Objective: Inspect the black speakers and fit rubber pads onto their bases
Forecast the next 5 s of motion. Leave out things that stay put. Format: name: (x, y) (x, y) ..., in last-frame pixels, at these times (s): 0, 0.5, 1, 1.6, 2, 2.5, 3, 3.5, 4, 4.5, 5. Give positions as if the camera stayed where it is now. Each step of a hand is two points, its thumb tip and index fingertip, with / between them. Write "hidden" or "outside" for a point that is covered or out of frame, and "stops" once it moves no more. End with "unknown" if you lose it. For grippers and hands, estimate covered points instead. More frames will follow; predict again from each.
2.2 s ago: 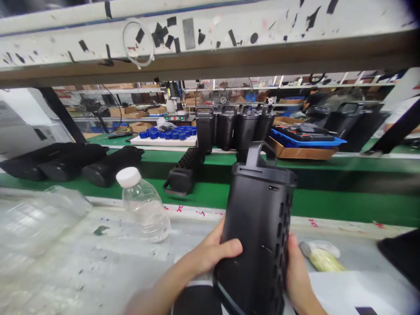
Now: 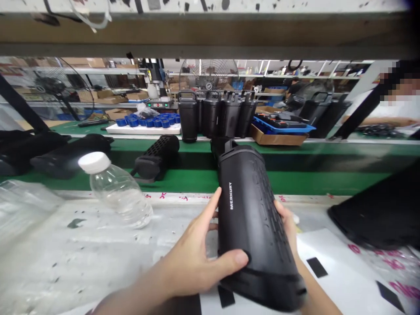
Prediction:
black speaker with carry handle: (255, 223) (253, 219) (249, 214) stops
left hand: (244, 255)/(217, 191) (240, 285)/(223, 193) (236, 295)/(222, 194) (240, 308)/(218, 196) (241, 304)/(216, 194) (255, 272)/(219, 190) (243, 274)/(220, 193) (241, 276)/(220, 193) (243, 284)/(220, 193) (244, 279)/(219, 194) (244, 279)/(218, 193)
right hand: (269, 199)/(243, 201) (265, 205)/(254, 189) (266, 202)/(254, 197) (263, 207)/(253, 204) (263, 206)/(258, 207) (259, 201)/(248, 194) stops

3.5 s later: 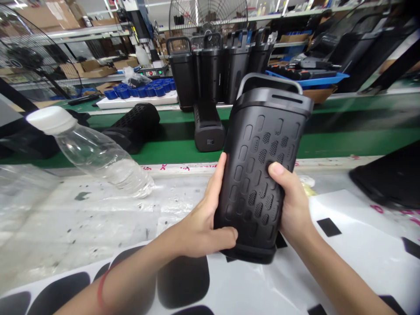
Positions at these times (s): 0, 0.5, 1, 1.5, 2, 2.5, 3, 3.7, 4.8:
black speaker with carry handle: (259, 173) (258, 174) (258, 174) (258, 174) (258, 175) (258, 175) (259, 175) (248, 197) (246, 182)
left hand: (245, 240)/(221, 156) (247, 247)/(220, 155) (249, 243)/(219, 156) (249, 242)/(218, 156) (244, 249)/(218, 155) (241, 242)/(219, 154) (247, 238)/(221, 155) (226, 211)/(232, 172) (249, 227)/(212, 158)
right hand: (267, 161)/(254, 155) (268, 162)/(254, 155) (268, 161)/(253, 154) (270, 161)/(255, 155) (270, 162)/(255, 156) (271, 161)/(255, 154) (270, 161)/(253, 155) (282, 164)/(261, 180) (257, 175)/(248, 159)

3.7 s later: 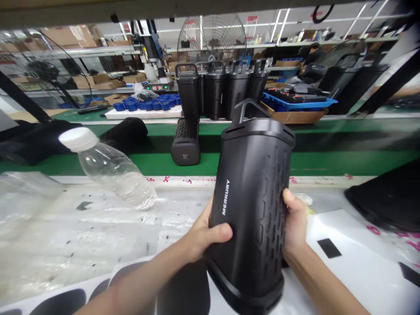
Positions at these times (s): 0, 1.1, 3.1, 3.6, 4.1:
black speaker with carry handle: (251, 214) (248, 200) (278, 211) (269, 213) (232, 240)
left hand: (231, 229)/(235, 188) (252, 245)/(216, 174) (245, 256)/(229, 190) (222, 225)/(210, 172) (231, 206)/(224, 175)
right hand: (281, 186)/(262, 198) (259, 194)/(249, 176) unknown

